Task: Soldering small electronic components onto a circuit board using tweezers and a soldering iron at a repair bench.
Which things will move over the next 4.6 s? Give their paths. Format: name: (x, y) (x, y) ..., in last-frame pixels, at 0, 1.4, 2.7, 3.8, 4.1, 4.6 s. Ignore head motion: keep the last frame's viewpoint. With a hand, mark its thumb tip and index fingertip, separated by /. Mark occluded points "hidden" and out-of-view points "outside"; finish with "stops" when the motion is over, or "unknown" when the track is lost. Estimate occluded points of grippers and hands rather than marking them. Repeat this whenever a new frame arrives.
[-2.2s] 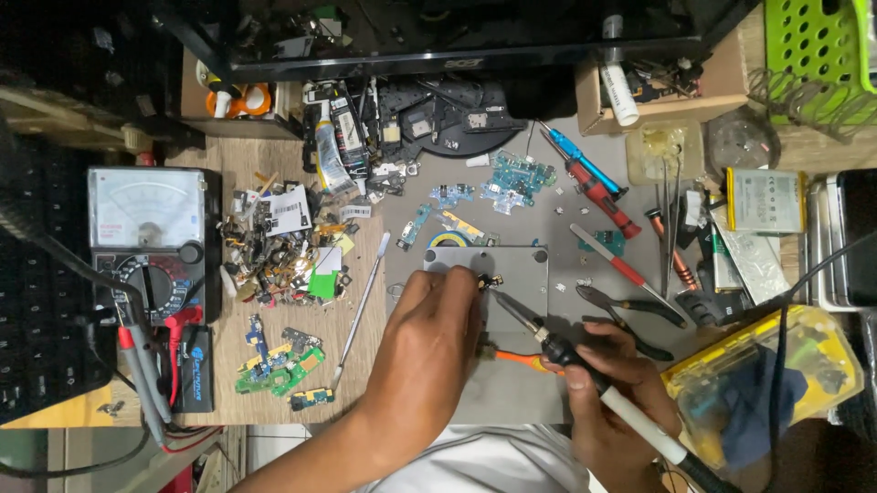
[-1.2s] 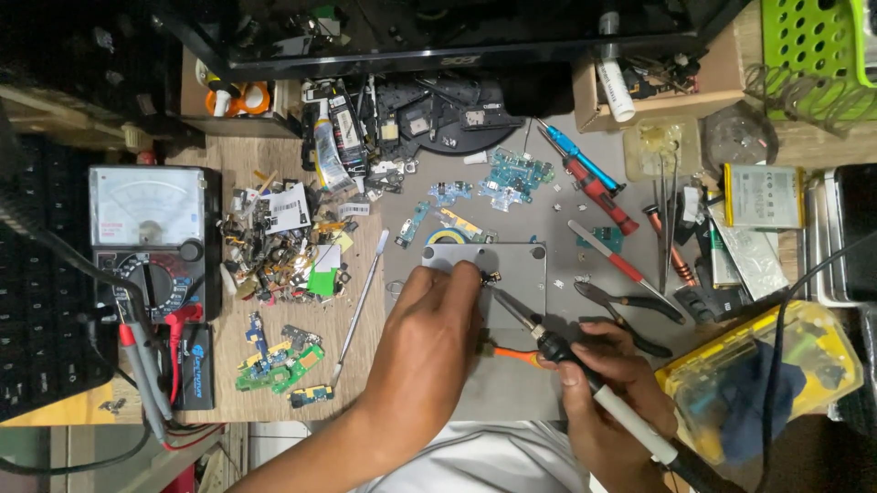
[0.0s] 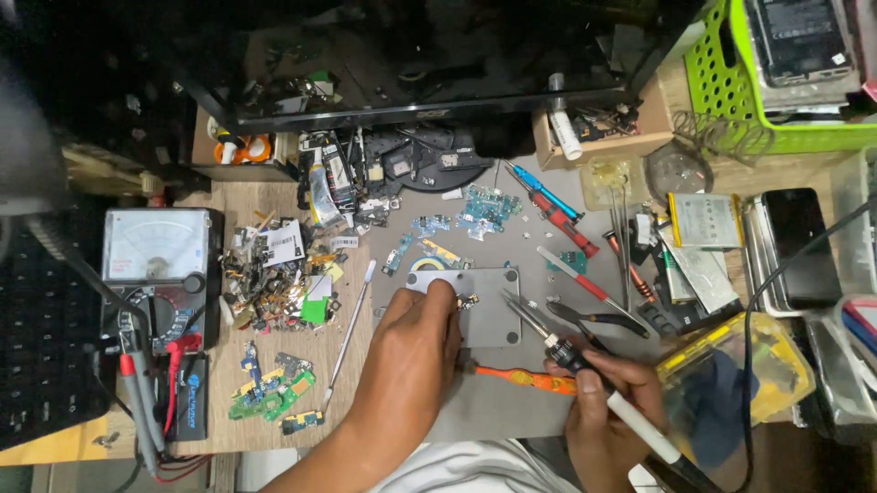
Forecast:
soldering iron with white and black handle: (603, 388) (594, 382) (618, 374) (612, 374) (614, 373) (613, 365)
left hand: (444, 323)/(442, 326) (449, 317)/(443, 312) (441, 332)/(448, 335) (450, 324)/(445, 310) (427, 323)/(447, 305) (442, 318)/(449, 300)
right hand: (585, 369)/(593, 360) (573, 367)/(581, 349) (611, 361)/(606, 350) (600, 364)/(609, 349) (601, 363)/(609, 348) (592, 362)/(596, 347)

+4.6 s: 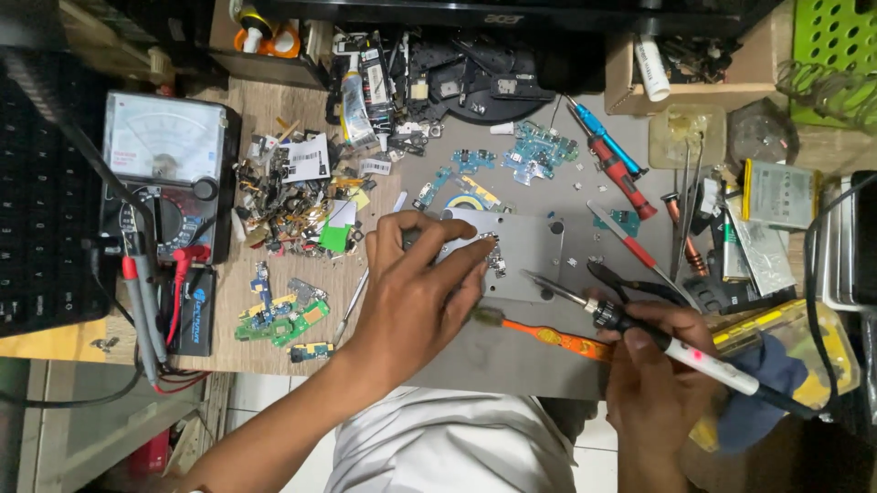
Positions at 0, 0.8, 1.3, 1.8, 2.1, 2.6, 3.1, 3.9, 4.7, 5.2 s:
left hand: (481, 263)/(492, 244) (490, 274)/(494, 242) (489, 274)/(494, 242) (490, 273)/(494, 243) (495, 277)/(494, 242) (495, 278)/(494, 246) (495, 277)/(494, 245) (505, 257)/(497, 223) (497, 252)/(491, 235) (497, 258)/(486, 236)

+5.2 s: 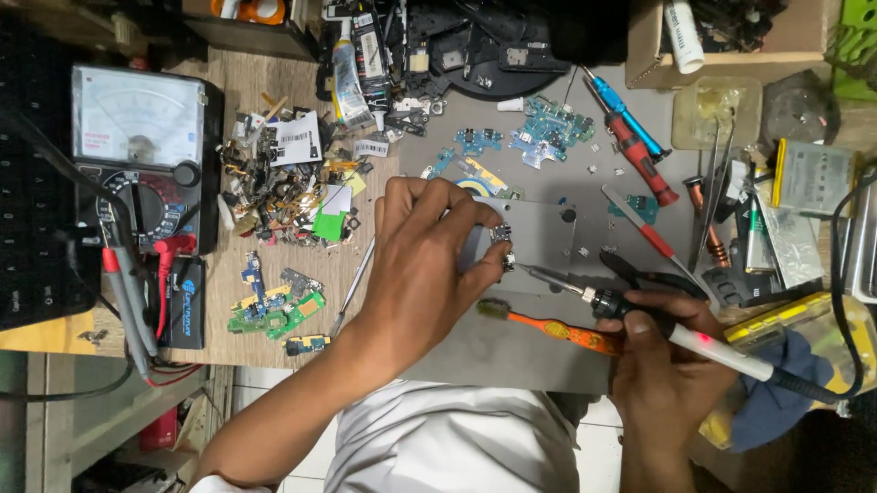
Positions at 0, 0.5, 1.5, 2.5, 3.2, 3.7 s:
soldering iron with white and black handle: (658, 325) (658, 325) (863, 336) outside (745, 340) (697, 316)
red-handled tweezers: (656, 240) (656, 240) (656, 240) (722, 265) (400, 300) (441, 263)
left hand: (503, 249)/(492, 224) (506, 246)/(494, 225) (640, 325)/(665, 286) (741, 266)/(723, 270) (447, 308)/(466, 269) (483, 272)/(486, 260)
right hand: (637, 313)/(644, 304) (637, 314)/(642, 303) outside/(875, 325) outside (766, 356)/(753, 325) (689, 317)/(687, 301)

